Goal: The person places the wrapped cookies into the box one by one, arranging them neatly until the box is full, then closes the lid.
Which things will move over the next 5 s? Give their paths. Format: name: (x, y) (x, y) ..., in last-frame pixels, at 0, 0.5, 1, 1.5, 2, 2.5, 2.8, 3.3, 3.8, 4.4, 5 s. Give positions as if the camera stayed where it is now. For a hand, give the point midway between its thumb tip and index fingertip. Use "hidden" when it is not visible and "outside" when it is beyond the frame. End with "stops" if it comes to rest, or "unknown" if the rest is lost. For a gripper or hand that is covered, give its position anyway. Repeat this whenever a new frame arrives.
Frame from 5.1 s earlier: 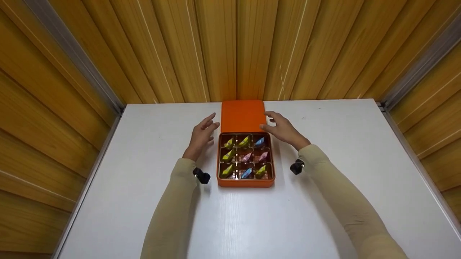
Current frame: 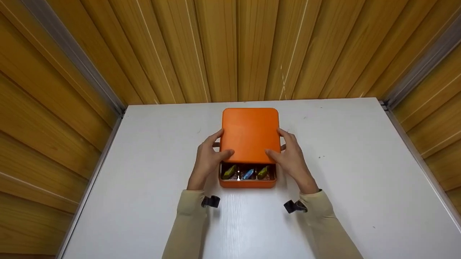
orange square tin lid: (250, 135) (249, 141) (248, 150) (248, 154) stops
left hand: (232, 142) (232, 148) (231, 155) (231, 160) stops
right hand: (276, 141) (275, 148) (273, 156) (273, 160) stops

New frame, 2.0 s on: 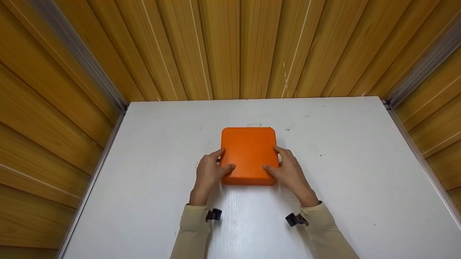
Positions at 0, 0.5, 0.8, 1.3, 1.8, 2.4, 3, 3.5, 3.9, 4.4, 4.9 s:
left hand: (232, 159) (233, 158) (233, 157) (232, 156) (232, 157) (232, 158) (233, 159) (231, 145) (231, 138) stops
right hand: (274, 158) (273, 158) (272, 157) (272, 156) (272, 157) (272, 157) (272, 159) (272, 147) (270, 139) stops

